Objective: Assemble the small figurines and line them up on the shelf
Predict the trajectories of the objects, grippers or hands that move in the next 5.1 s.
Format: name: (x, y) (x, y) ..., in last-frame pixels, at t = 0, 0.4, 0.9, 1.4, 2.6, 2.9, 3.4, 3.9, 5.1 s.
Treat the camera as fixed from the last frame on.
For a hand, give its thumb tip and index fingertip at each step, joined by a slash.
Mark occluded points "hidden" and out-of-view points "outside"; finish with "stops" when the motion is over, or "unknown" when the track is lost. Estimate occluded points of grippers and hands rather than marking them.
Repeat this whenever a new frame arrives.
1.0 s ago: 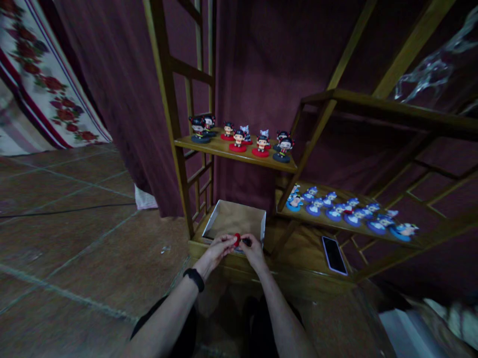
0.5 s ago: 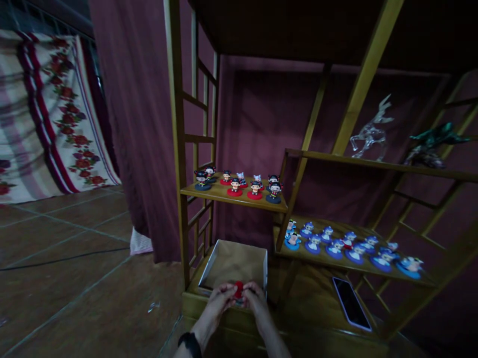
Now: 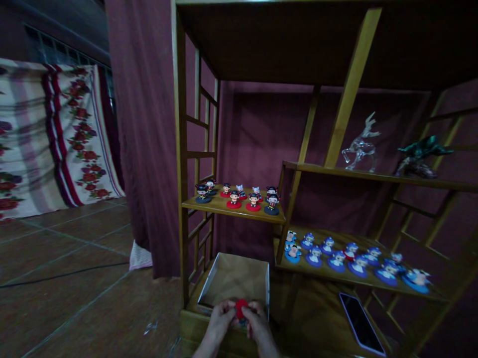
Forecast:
red round figurine base: (241, 308) (244, 306) (244, 304) (246, 301) (246, 303) (246, 303) (247, 302) (246, 302) (246, 296)
black-haired figurine on red base: (234, 201) (234, 201) (234, 201) (234, 201) (234, 199) (238, 194) hidden hidden (243, 193)
left hand: (241, 308)/(238, 310) (233, 285)/(233, 283) (245, 184)/(244, 176) (243, 189)/(245, 187) (241, 198)/(235, 197) (242, 196)/(238, 194) unknown
right hand: (243, 305)/(246, 309) (243, 302)/(245, 308) (245, 300)/(248, 304) (247, 299)/(249, 303) (247, 301)/(249, 305) (247, 300)/(249, 304) (249, 300)/(251, 302) (249, 302)/(250, 302) (247, 296)/(248, 302)

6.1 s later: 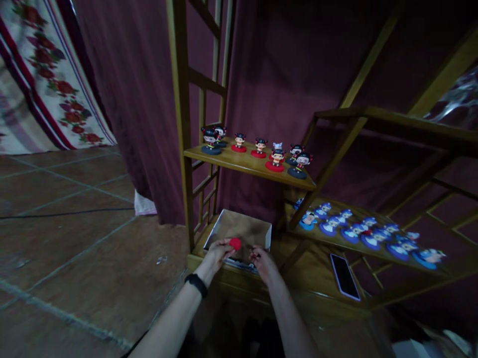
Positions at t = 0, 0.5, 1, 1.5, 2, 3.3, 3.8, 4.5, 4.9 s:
red round figurine base: (241, 252) (240, 244) (240, 243) (241, 242) (241, 242) (240, 242) (240, 242) (239, 243) hidden

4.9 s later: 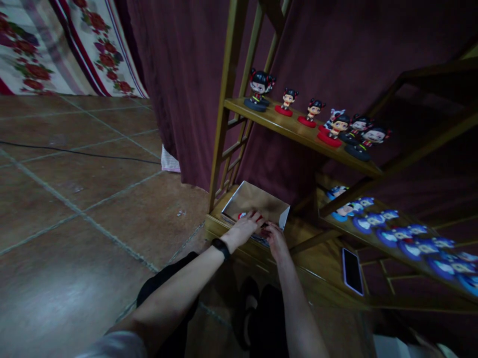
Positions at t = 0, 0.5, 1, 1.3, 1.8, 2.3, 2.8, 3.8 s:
left hand: (257, 227)/(267, 222) (259, 236)/(268, 232) (259, 236)/(267, 232) (258, 228)/(266, 221) (255, 212)/(255, 211) (261, 212)/(258, 213) (261, 214)/(259, 213) (262, 216)/(261, 214)
right hand: (266, 228)/(265, 223) (266, 236)/(267, 231) (267, 235)/(266, 231) (270, 231)/(269, 226) (274, 223)/(273, 219) (273, 216)/(271, 213) (269, 217)/(269, 214) (268, 217)/(268, 213)

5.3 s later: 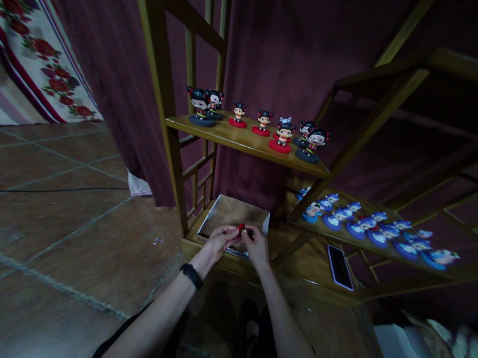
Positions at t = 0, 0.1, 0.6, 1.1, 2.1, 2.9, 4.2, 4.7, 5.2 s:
red round figurine base: (241, 230) (241, 230) (241, 231) (237, 237) (238, 239) (238, 241) (232, 245) (232, 237) (222, 225)
small black-haired figurine body: (249, 233) (249, 233) (248, 234) (239, 230) (240, 231) (240, 232) (233, 236) (234, 229) (221, 218)
left hand: (240, 233)/(239, 231) (240, 233)/(239, 231) (239, 233)/(238, 232) (236, 233)/(235, 230) (240, 235)/(235, 232) (242, 237)/(236, 234) (235, 241)/(231, 236) (232, 234)/(232, 229) (220, 223)/(219, 221)
right hand: (245, 233)/(245, 228) (245, 233)/(245, 228) (245, 234)/(244, 228) (242, 235)/(244, 226) (240, 235)/(242, 231) (238, 237)/(242, 237) (234, 240)/(237, 240) (238, 234)/(237, 233) (246, 231)/(245, 227)

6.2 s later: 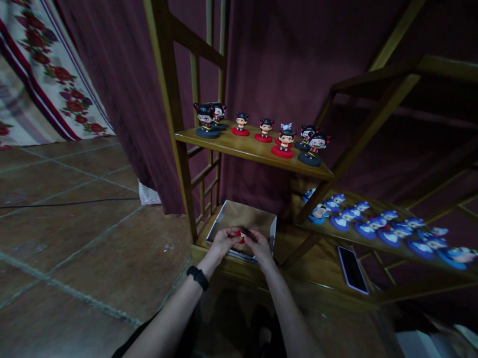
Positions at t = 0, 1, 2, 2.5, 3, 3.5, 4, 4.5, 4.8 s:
red round figurine base: (241, 240) (243, 242) (242, 260) (253, 282) stops
small black-haired figurine body: (244, 233) (245, 233) (242, 250) (255, 271) (267, 279) (262, 281) (253, 271) stops
left hand: (244, 238)/(241, 232) (245, 239)/(243, 233) (247, 259)/(244, 256) (253, 277)/(256, 277) (253, 285)/(265, 274) (252, 287)/(261, 278) (252, 276)/(249, 275) stops
right hand: (244, 237)/(245, 233) (245, 236)/(245, 234) (250, 260)/(249, 255) (256, 280)/(256, 272) (260, 287)/(262, 273) (263, 290)/(260, 277) (261, 277)/(257, 271) (254, 282)/(254, 277) (253, 280)/(256, 278)

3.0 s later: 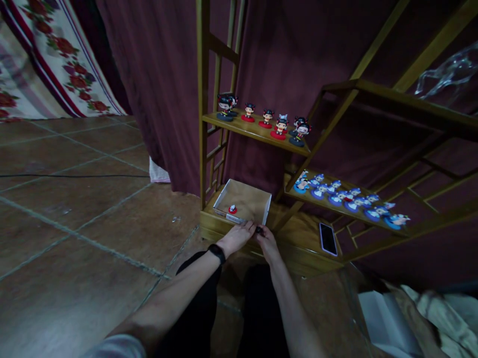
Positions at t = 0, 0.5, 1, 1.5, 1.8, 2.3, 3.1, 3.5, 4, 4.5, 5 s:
red round figurine base: (249, 231) (249, 231) (248, 232) (246, 232) (247, 231) (246, 227) (246, 229) (246, 226) (246, 228) (240, 219) (241, 208)
small black-haired figurine body: (259, 230) (256, 229) (250, 225) (248, 225) (249, 225) (248, 219) (247, 220) (247, 219) (248, 220) (238, 212) (237, 200)
left hand: (249, 233)/(258, 227) (248, 233)/(255, 229) (249, 229)/(246, 229) (249, 228)/(247, 229) (248, 229)/(247, 229) (248, 224)/(246, 224) (248, 226)/(246, 223) (247, 224)/(246, 222) (248, 225)/(245, 221) (240, 220)/(238, 217) (240, 208)/(237, 204)
right hand: (254, 233)/(256, 226) (256, 233)/(255, 227) (255, 227)/(252, 225) (250, 230)/(250, 230) (249, 229)/(252, 230) (249, 224)/(250, 225) (250, 225)/(251, 225) (250, 224)/(253, 222) (248, 225)/(252, 221) (250, 226)/(249, 223) (252, 232)/(253, 232)

